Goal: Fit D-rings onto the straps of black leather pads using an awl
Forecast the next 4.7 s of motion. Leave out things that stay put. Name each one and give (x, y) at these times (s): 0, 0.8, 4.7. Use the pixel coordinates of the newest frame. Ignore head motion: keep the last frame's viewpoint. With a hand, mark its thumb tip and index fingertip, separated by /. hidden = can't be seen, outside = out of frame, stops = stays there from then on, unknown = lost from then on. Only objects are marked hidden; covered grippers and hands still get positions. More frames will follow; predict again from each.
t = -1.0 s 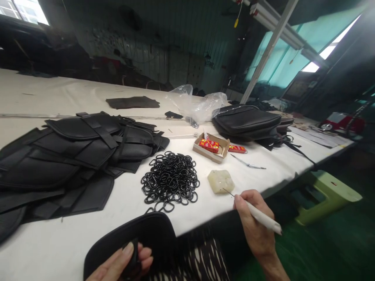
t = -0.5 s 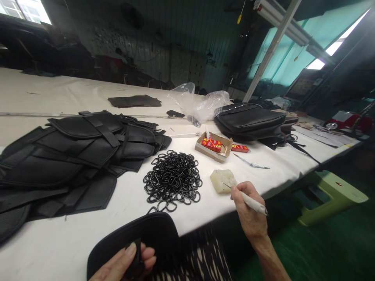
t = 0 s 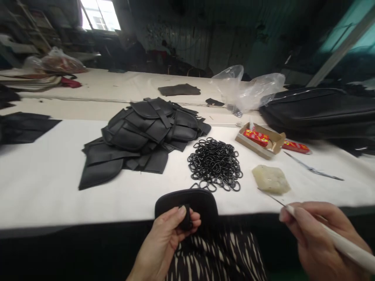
awl with white wrapped handle: (325, 233) (237, 244) hidden
black leather pad with strap: (186, 209) (187, 215) (14, 115)
black metal D-ring: hidden (190, 231) (20, 131)
left hand: (189, 207)/(193, 211) (187, 211)/(195, 216) (146, 172)/(144, 164)
right hand: (289, 209)/(294, 214) (210, 225)/(212, 232) unknown

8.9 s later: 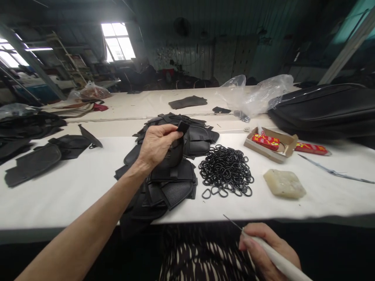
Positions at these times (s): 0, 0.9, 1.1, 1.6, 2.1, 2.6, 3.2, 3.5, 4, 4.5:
awl with white wrapped handle: hidden (218, 215) (214, 213) (221, 214) (220, 215) (214, 217) (223, 208) (218, 211) (212, 222) (212, 226)
black leather pad with strap: (173, 150) (206, 229) (203, 227) (205, 228) (208, 233) (209, 234) (211, 234) (210, 233) stops
black metal D-ring: (206, 194) (206, 194) (205, 195) (210, 208) (212, 208) (210, 204) (217, 201) (212, 195) stops
left hand: (182, 135)/(185, 136) (201, 214)/(205, 224) (198, 211)/(203, 221) (200, 210)/(205, 223) (205, 204)/(209, 213) (205, 205)/(210, 213) (205, 207)/(208, 220) (205, 206)/(209, 222) (205, 206)/(210, 219) (207, 210)/(211, 198)

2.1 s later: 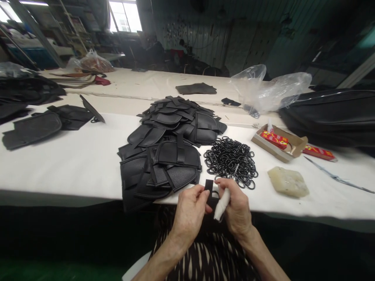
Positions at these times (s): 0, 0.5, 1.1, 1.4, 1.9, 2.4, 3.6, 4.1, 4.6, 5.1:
awl with white wrapped handle: (224, 201) (216, 203) (226, 196) (223, 198) (217, 207) (216, 210) (228, 207) (231, 229) (226, 254) (222, 225)
black leather pad with strap: (210, 216) (210, 217) (214, 218) (213, 216) (210, 215) (212, 215) (210, 215) (202, 199) (206, 199) (208, 202)
black metal D-ring: (215, 194) (213, 191) (220, 189) (216, 182) (215, 181) (215, 181) hidden hidden hidden hidden
left hand: (209, 190)/(212, 199) (209, 191)/(213, 199) (209, 193)/(211, 205) (210, 192)/(212, 206) (209, 192)/(213, 204) (211, 196)/(216, 185) (212, 196)/(212, 192) (204, 194)/(219, 211) (209, 196)/(216, 203) (209, 199)/(214, 208)
right hand: (223, 189)/(218, 188) (223, 196)/(215, 198) (234, 195)/(225, 191) (227, 187)/(221, 188) (219, 193)/(213, 198) (219, 196)/(213, 199) (215, 191)/(223, 193) (218, 204)/(222, 211) (221, 231)/(217, 245) (215, 210)/(216, 213)

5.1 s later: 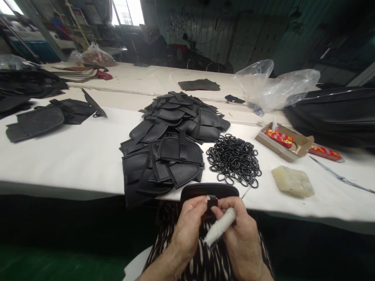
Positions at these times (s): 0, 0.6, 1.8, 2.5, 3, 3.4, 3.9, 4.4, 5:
awl with white wrapped handle: (223, 223) (224, 221) (221, 220) (221, 225) (217, 243) (215, 242) (228, 248) (224, 250) (217, 249)
left hand: (211, 197)/(215, 205) (209, 206)/(205, 201) (213, 201)/(216, 212) (212, 200)/(216, 212) (212, 199)/(214, 211) (213, 200)/(214, 210) (211, 199)/(215, 211) (211, 198)/(215, 209) (215, 201)/(215, 212)
right hand: (216, 207)/(217, 211) (216, 207)/(219, 213) (216, 206)/(219, 211) (218, 210)/(218, 211) (216, 219)/(211, 219) (213, 220)/(210, 223) (219, 222)/(219, 229) (218, 223)/(216, 226) (217, 222)/(214, 228)

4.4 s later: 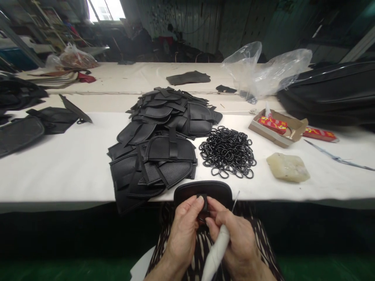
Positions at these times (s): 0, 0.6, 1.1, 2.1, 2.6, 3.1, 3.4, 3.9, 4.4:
awl with white wrapped handle: (219, 248) (212, 248) (211, 249) outside (350, 192) (341, 189) (359, 219) (274, 222) (265, 226)
black leather pad with strap: (203, 197) (203, 197) (203, 196) (208, 189) (208, 187) (209, 186) (213, 189) stops
black metal D-ring: (202, 216) hidden hidden (208, 203) (209, 202) (209, 200) (213, 202) (215, 205) (215, 205)
left hand: (205, 196)/(209, 207) (208, 198)/(209, 210) (208, 198)/(210, 209) (215, 189)/(214, 189) unknown
right hand: (212, 220)/(210, 224) (211, 220)/(208, 226) (210, 219)/(209, 227) (322, 194)/(311, 202) (316, 170)/(315, 182) (311, 168)/(311, 181) (306, 190)/(305, 201) (240, 199)/(240, 208) (233, 204)/(231, 211)

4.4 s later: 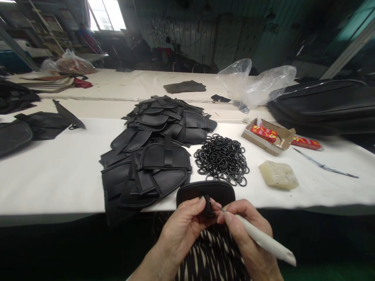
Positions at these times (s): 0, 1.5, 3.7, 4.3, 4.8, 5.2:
awl with white wrapped handle: (258, 236) (269, 267) (274, 236) (223, 182) (254, 194) (237, 199)
black leather pad with strap: (206, 199) (203, 205) (70, 99) stops
black leather pad with strap: (165, 156) (165, 156) (169, 154) (190, 215) (206, 212) (212, 215)
black metal D-ring: hidden hidden (220, 182) (221, 178) (242, 178) (224, 177)
left hand: (208, 198)/(216, 202) (206, 198)/(212, 206) (173, 138)/(169, 142) (190, 184)/(186, 199) (206, 192)/(200, 207) (213, 190)/(213, 204)
right hand: (227, 214)/(225, 222) (266, 265)/(247, 249) (251, 222)/(248, 216) (219, 184)/(211, 186) (246, 180)/(244, 176) (230, 182)/(226, 178)

